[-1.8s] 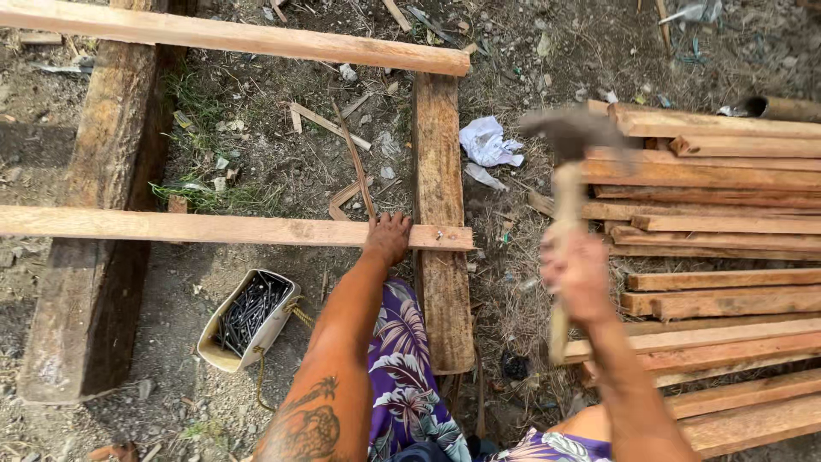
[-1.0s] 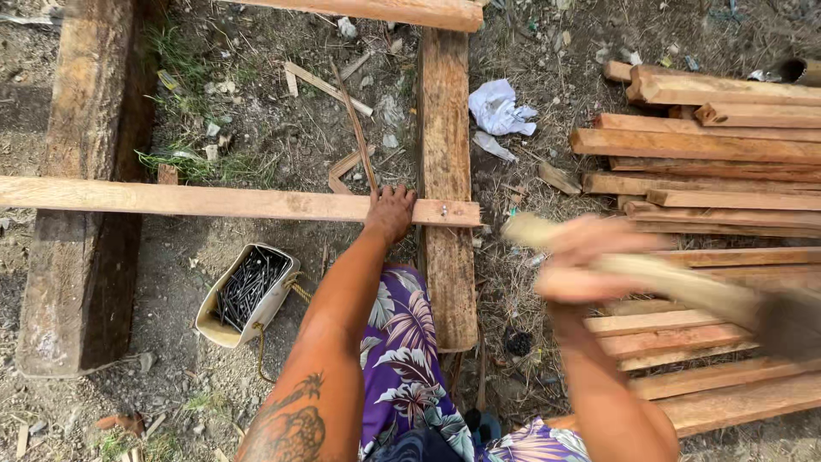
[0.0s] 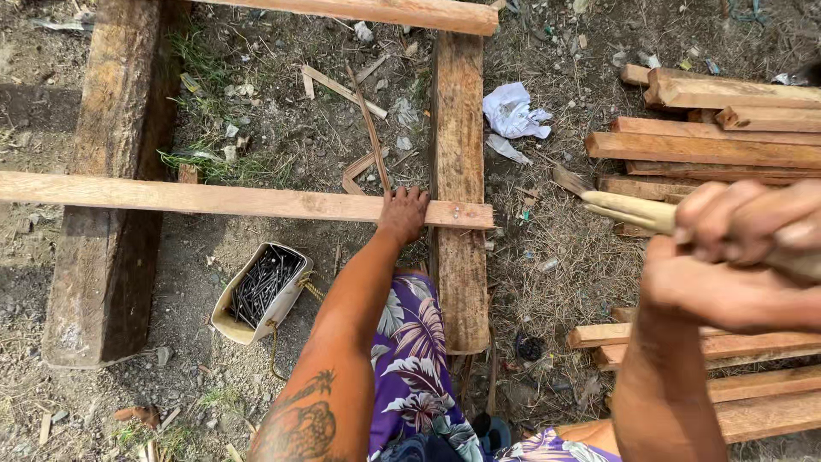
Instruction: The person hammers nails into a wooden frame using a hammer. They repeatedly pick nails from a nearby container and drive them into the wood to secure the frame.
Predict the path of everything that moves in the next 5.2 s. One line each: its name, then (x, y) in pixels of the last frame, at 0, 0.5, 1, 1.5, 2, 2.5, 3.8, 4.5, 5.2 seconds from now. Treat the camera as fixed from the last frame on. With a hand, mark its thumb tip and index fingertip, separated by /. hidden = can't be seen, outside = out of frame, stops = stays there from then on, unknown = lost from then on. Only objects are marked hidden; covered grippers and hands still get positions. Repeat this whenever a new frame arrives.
claw hammer with wooden handle: (731, 239) (459, 239) (413, 230) (417, 229) (530, 268) (610, 203) (514, 237) (562, 221) outside
steel nail: hidden hidden hidden hidden (468, 180) (478, 192) (472, 208) stops
left hand: (416, 217)/(423, 199) (379, 217)/(380, 203) (292, 278)/(283, 276) (294, 260)/(291, 257) (470, 180)/(472, 170) (482, 188)/(485, 181) (433, 214)/(440, 195) stops
right hand: (733, 287)/(669, 255) (465, 262)/(468, 269) (418, 252)/(427, 260) (427, 251)/(431, 265) (530, 273)/(517, 291) (595, 241)/(583, 237) (530, 233)/(549, 215) (562, 240)/(562, 247) (735, 187)/(709, 176)

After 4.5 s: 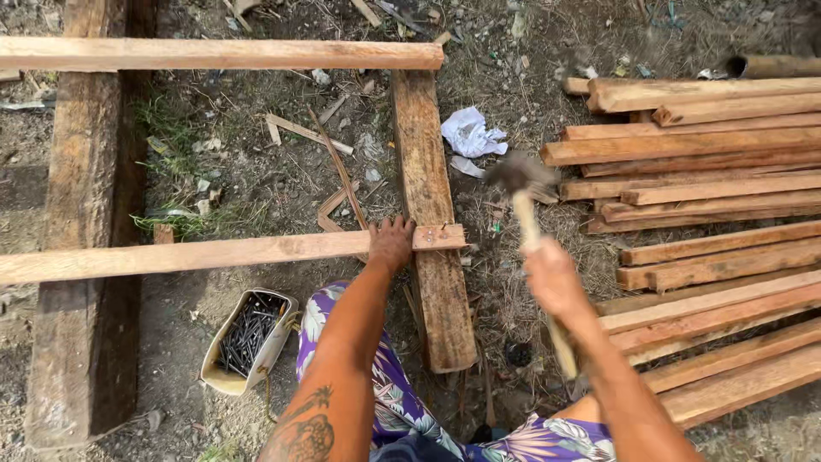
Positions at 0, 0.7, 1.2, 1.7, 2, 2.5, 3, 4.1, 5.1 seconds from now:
claw hammer with wooden handle: (530, 235) (750, 167) (730, 133) (629, 143) (473, 271) (399, 251) (385, 262) (463, 182) (481, 88)
left hand: (404, 239)/(409, 221) (404, 238)/(410, 220) (407, 244)/(414, 219) (406, 249)/(414, 222) (410, 250)/(416, 222) (299, 287)/(296, 283) (282, 328)/(281, 327) (406, 128)/(403, 122) (428, 98)/(427, 95)
right hand: (533, 253)/(533, 260) (675, 193)/(650, 184) (644, 196)/(629, 200) (596, 208)/(577, 213) (475, 272)/(474, 272) (409, 273)/(415, 271) (398, 283)/(402, 277) (461, 185)/(457, 190) (487, 106)/(487, 109)

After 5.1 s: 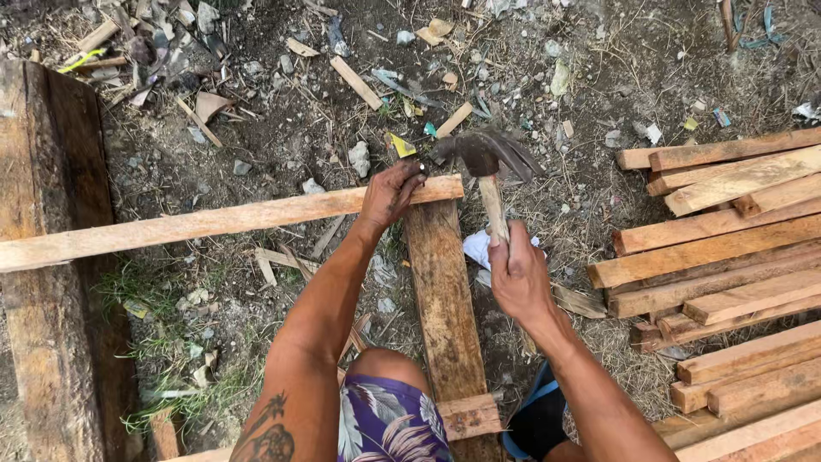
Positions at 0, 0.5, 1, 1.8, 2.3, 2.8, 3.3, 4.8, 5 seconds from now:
claw hammer with wooden handle: (493, 205) (487, 196) (512, 252) (506, 207) (491, 200) (493, 217) (490, 230) (420, 156) (401, 138)
long pale wooden slat: (231, 219) (231, 219) (230, 213) (235, 227) (227, 229) (231, 241) (240, 237) stops
steel nail: (421, 168) (427, 180) (418, 189) stops
left hand: (421, 174)/(420, 166) (421, 187)/(426, 176) (421, 211)/(404, 161) (403, 223)/(386, 199) (405, 229)/(395, 191) (403, 236)/(393, 214) (396, 231)/(389, 211) stops
right hand: (499, 240)/(500, 238) (492, 239)/(496, 236) (508, 254)/(506, 253) (506, 210)/(501, 219) (499, 212)/(495, 214) (496, 231)/(497, 232) (493, 244)/(495, 251) (420, 157)/(398, 156) (414, 145)/(405, 144)

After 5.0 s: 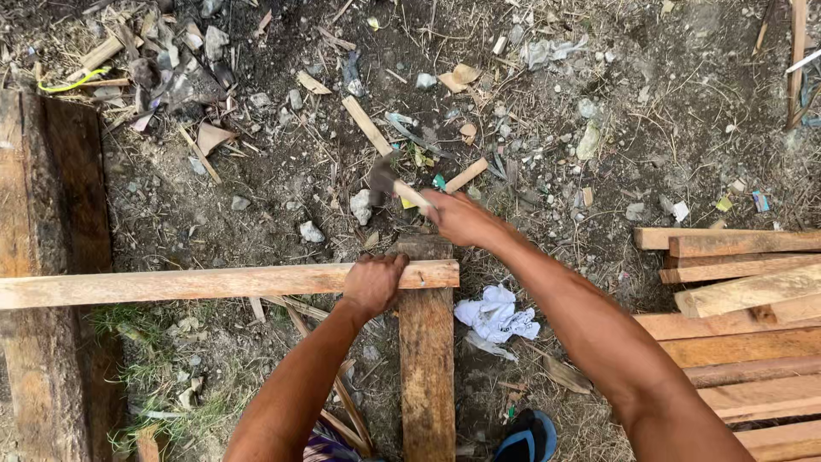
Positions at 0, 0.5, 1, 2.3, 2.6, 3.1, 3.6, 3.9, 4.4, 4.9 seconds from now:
claw hammer with wooden handle: (413, 196) (436, 206) (417, 195) (501, 293) (467, 320) (466, 300) (463, 301) (624, 300) (777, 385) (560, 255)
long pale wooden slat: (231, 282) (227, 282) (220, 277) (218, 287) (228, 280) (228, 271) (231, 265) (222, 272) (196, 270) (177, 277)
left hand: (395, 290)/(397, 262) (402, 289)/(396, 259) (400, 287)/(405, 256) (401, 282)/(399, 253) (404, 282)/(395, 255) (399, 270)/(397, 250) (395, 266)/(395, 242) (394, 264)/(392, 241) (389, 252)/(381, 221) (372, 256)/(372, 237)
right hand: (426, 210)/(417, 201) (415, 204)/(413, 204) (402, 213)/(406, 213) (503, 338)/(496, 323) (487, 342)/(480, 328) (480, 325)/(477, 329) (482, 323)/(476, 322) (514, 320)/(502, 314) (748, 387)/(719, 364) (547, 322)/(539, 308)

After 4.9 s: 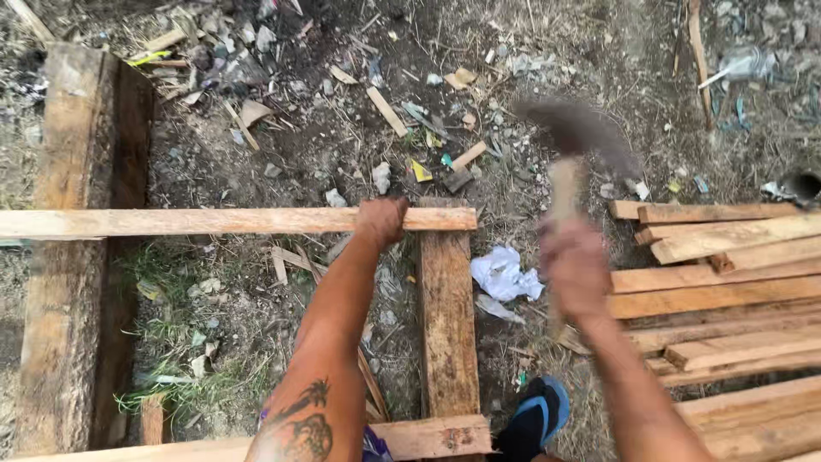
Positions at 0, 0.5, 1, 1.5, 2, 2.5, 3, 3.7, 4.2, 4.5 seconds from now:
claw hammer with wooden handle: (566, 193) (550, 182) (560, 186) (496, 288) (517, 317) (517, 317) (517, 317) (517, 317) (526, 313) (515, 300)
long pale wooden slat: (237, 221) (240, 216) (245, 215) (266, 209) (265, 176) stops
flat weathered wood scrap: (571, 341) (571, 341) (571, 341) (571, 341) (576, 330) (531, 236) (532, 224) (534, 210) stops
small dark wood block: (457, 178) (457, 178) (457, 178) (457, 178) (457, 178) (457, 178) (456, 161) hidden hidden hidden
left hand: (398, 230)/(397, 214) (403, 223)/(402, 204) (404, 220)/(406, 199) (401, 214)/(405, 178) (448, 264)/(425, 228) (477, 268)/(426, 232) (476, 259)/(420, 228) (477, 265)/(427, 235) (428, 271)/(410, 252) (364, 295)/(353, 280)
right hand: (563, 251)/(553, 247) (546, 242)/(539, 248) (552, 237)/(540, 246) (500, 301)/(501, 304) (546, 331)/(558, 313) (532, 255)/(543, 240) (469, 173)/(447, 154) (455, 214)/(458, 187) (496, 292)/(500, 271) (500, 287)/(506, 277)

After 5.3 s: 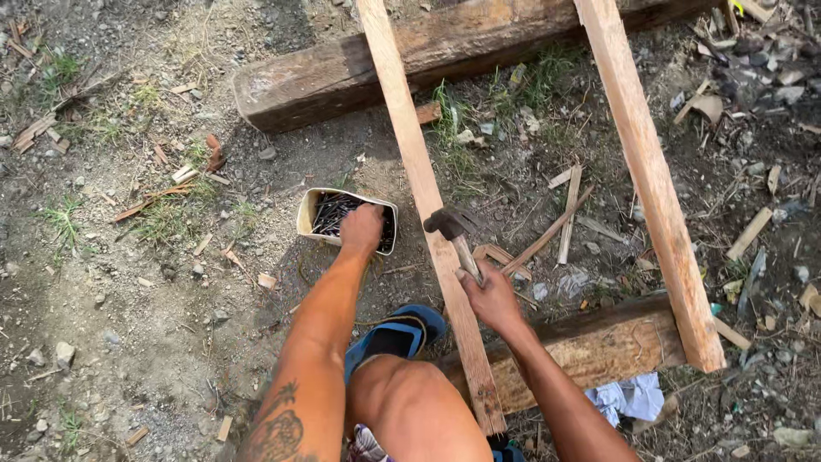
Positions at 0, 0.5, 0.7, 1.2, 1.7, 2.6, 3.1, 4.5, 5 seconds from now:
claw hammer with wooden handle: (463, 250) (535, 248) (718, 291) outside outside outside outside (738, 374) (724, 370)
steel nail: hidden (483, 164) (566, 199) (747, 275) (749, 286) (742, 334) (726, 332) hidden hidden
left hand: (384, 212)/(376, 212) (482, 178)/(478, 167) (641, 203)/(654, 193) (756, 286)/(760, 283) (755, 296)/(750, 296) (736, 332)/(746, 331) (701, 320)/(739, 311) (697, 294)/(712, 290) (690, 289)/(704, 287)
right hand: (461, 265)/(467, 264) (521, 269)/(520, 270) (655, 314)/(658, 311) outside (808, 459)/(802, 449) (769, 415)/(764, 416) outside (705, 387)/(684, 384) (695, 388)/(680, 384)

